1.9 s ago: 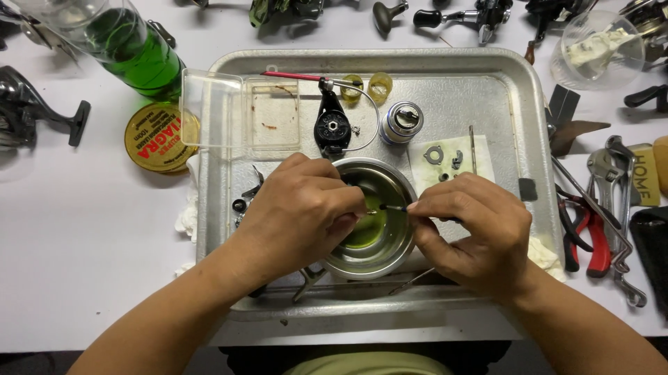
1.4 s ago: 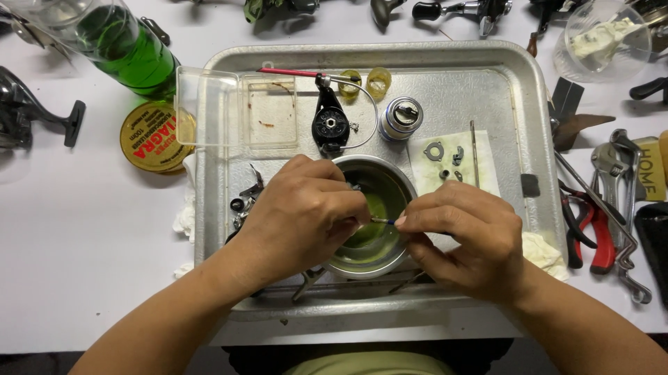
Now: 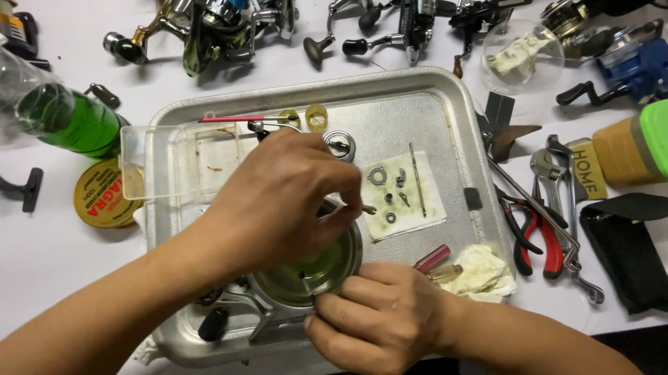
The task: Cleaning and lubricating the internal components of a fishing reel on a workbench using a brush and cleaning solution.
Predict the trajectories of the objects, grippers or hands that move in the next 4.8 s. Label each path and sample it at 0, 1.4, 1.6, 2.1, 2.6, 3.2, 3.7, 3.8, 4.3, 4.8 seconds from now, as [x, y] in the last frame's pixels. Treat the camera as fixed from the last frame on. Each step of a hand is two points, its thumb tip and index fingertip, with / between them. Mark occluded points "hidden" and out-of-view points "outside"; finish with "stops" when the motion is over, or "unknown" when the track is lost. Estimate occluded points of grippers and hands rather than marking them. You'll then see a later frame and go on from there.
small blue-handled brush: [309, 291] [340, 249] [333, 250] [334, 253] [331, 245] [332, 252] [331, 249] [332, 249] [331, 250] [325, 245]
brass pinion gear: [365, 208] [412, 186] stops
gray metal drive gear: [327, 206] [327, 206] [327, 206] [314, 219] [302, 232] hidden hidden hidden hidden [278, 274]
left hand: [349, 206]/[347, 214] [296, 142]/[299, 183] [296, 200]/[269, 218] [288, 204]/[284, 220] [286, 205]/[280, 220] [317, 216]/[306, 225] [301, 222]/[293, 237] [304, 223]/[294, 237] [288, 230]/[277, 244] [249, 230]/[252, 242]
right hand: [313, 325]/[311, 318] [358, 246]/[357, 252] [351, 249]/[350, 252] [347, 256]/[347, 256] [342, 250]/[340, 251] [344, 254]/[340, 256] [342, 254]/[340, 254] [341, 252]/[339, 253] [344, 253]/[340, 255] [338, 252]/[337, 248]

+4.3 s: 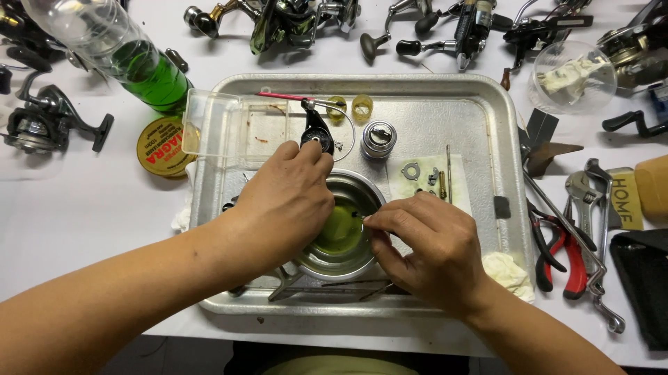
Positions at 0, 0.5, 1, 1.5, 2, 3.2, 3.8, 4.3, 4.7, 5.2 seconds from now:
small blue-handled brush: [361, 218] [357, 213] [355, 215] [355, 216] [347, 216] [334, 220] [344, 209] stops
gray metal drive gear: hidden [310, 230] [310, 230] [310, 230] hidden [307, 212] [316, 200] [317, 199] [317, 201] [313, 205]
left hand: [318, 203]/[305, 214] [285, 194]/[285, 206] [311, 203]/[300, 218] [312, 211]/[306, 222] [306, 200]/[304, 218] [303, 204]/[302, 216] [321, 213]/[305, 215] [316, 188]/[313, 200] [321, 200]/[302, 210] [304, 193]/[299, 208]
right hand: [372, 224]/[369, 223] [367, 221]/[367, 217] [368, 221]/[364, 219] [366, 221]/[364, 219] [355, 227]/[353, 227] [345, 229]/[342, 223] [357, 213]/[353, 212] stops

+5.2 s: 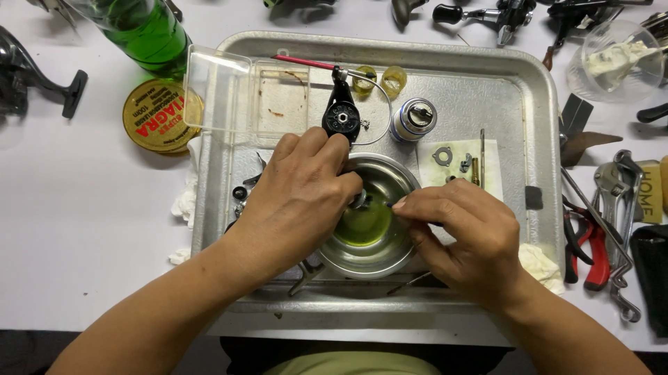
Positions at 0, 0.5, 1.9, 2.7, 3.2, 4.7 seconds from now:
small blue-handled brush: [388, 205] [384, 204] [401, 209] [398, 217] [459, 244] [500, 246]
gray metal drive gear: [359, 199] [358, 206] [363, 194] [363, 174] [474, 166] [439, 178]
stainless steel bowl: [367, 215] [367, 215] [367, 215] [367, 215] [367, 215] [403, 221]
left hand: [335, 181]/[329, 198] [331, 189]/[333, 203] [358, 183]/[336, 193] [352, 166]/[348, 166] [451, 130]/[439, 151] [434, 101]/[439, 88]
right hand: [406, 212]/[400, 210] [404, 211]/[397, 209] [412, 216]/[413, 214] [389, 232]/[399, 230] [404, 272]/[410, 283] [443, 272]/[436, 288]

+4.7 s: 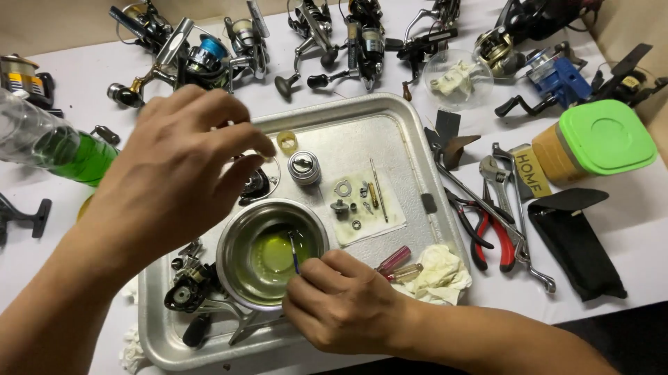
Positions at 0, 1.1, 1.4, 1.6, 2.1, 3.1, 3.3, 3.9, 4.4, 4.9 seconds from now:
small blue-handled brush: [295, 256] [339, 136] [343, 139] [342, 142] [344, 149] stops
stainless steel bowl: [272, 254] [343, 119] [344, 125] [342, 127] [334, 131] stops
crumpled stained tissue: [436, 275] [436, 275] [436, 275] [436, 275] [436, 275] [434, 282] [417, 277] [273, 217] [273, 239] [268, 253]
left hand: [260, 161]/[265, 150] [222, 230]/[227, 227] [221, 230]/[226, 227] [225, 230]/[227, 231] [222, 234]/[227, 230] [222, 231]/[220, 224] [220, 234]/[212, 222] [266, 223]/[275, 241] [271, 232]/[267, 244] [273, 243]/[271, 239]
right hand: [292, 287]/[307, 303] [361, 157]/[369, 147] [362, 164]/[371, 157] [367, 158]/[368, 160] [378, 176]/[388, 150] [447, 288]/[451, 278] [431, 285]/[436, 277] [275, 238]/[272, 209] [290, 224]/[291, 221] [282, 262]/[289, 228]

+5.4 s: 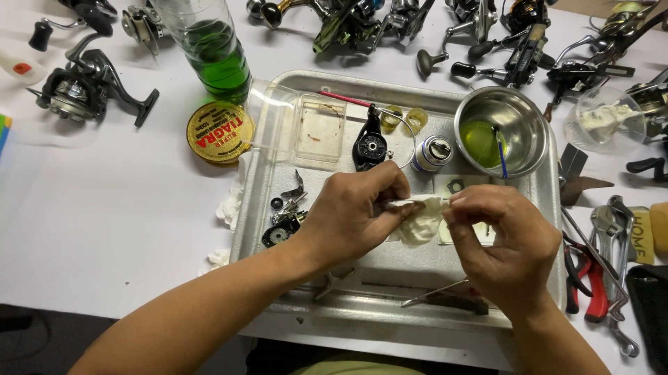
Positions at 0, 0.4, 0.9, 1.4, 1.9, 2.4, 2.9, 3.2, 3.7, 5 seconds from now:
crumpled stained tissue: [421, 219] [425, 236] [438, 219] [430, 221] [425, 228] [450, 237] [452, 232] [447, 230] [442, 233] [414, 213]
left hand: [417, 213]/[405, 202] [407, 227]/[442, 216] [413, 226]/[435, 229] [415, 217]/[421, 212] [426, 217]/[434, 190] [401, 192]/[418, 186] [407, 198]/[414, 192] [401, 199]/[415, 192] [402, 204]/[415, 196] [424, 228]/[403, 216]
right hand: [447, 210]/[457, 209] [440, 217]/[440, 207] [445, 226]/[425, 213] [427, 219]/[455, 235] [442, 219]/[443, 222] [480, 221]/[458, 233] [469, 224]/[474, 229] [465, 224]/[466, 232] [464, 231]/[456, 231] [423, 227]/[428, 216]

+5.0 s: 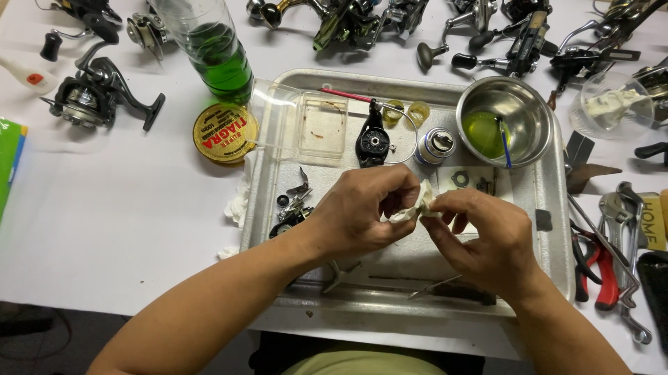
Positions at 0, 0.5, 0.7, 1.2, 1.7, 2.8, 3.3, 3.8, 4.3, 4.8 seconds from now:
crumpled stained tissue: [417, 204] [407, 214] [409, 212] [429, 219] [453, 217] [488, 259] stops
black reel body with silver foot: [307, 251] [307, 251] [307, 251] [307, 251] [307, 251] [299, 249] [299, 245] [290, 241] [369, 226] [442, 188]
left hand: [428, 218]/[407, 208] [394, 204]/[405, 215] [393, 202]/[406, 212] [420, 215]/[420, 218] [363, 135]/[374, 162] [299, 226]/[301, 213] [312, 230]/[296, 212] [292, 236]/[286, 206] [362, 221]/[355, 198] [413, 166]/[419, 167]
right hand: [427, 218]/[432, 207] [424, 220]/[428, 215] [422, 221]/[429, 215] [433, 219]/[436, 211] [460, 224]/[481, 226] [538, 287]/[534, 250] [543, 279]/[543, 252] [546, 281]/[544, 255] [511, 280]/[495, 213] [496, 178]/[480, 182]

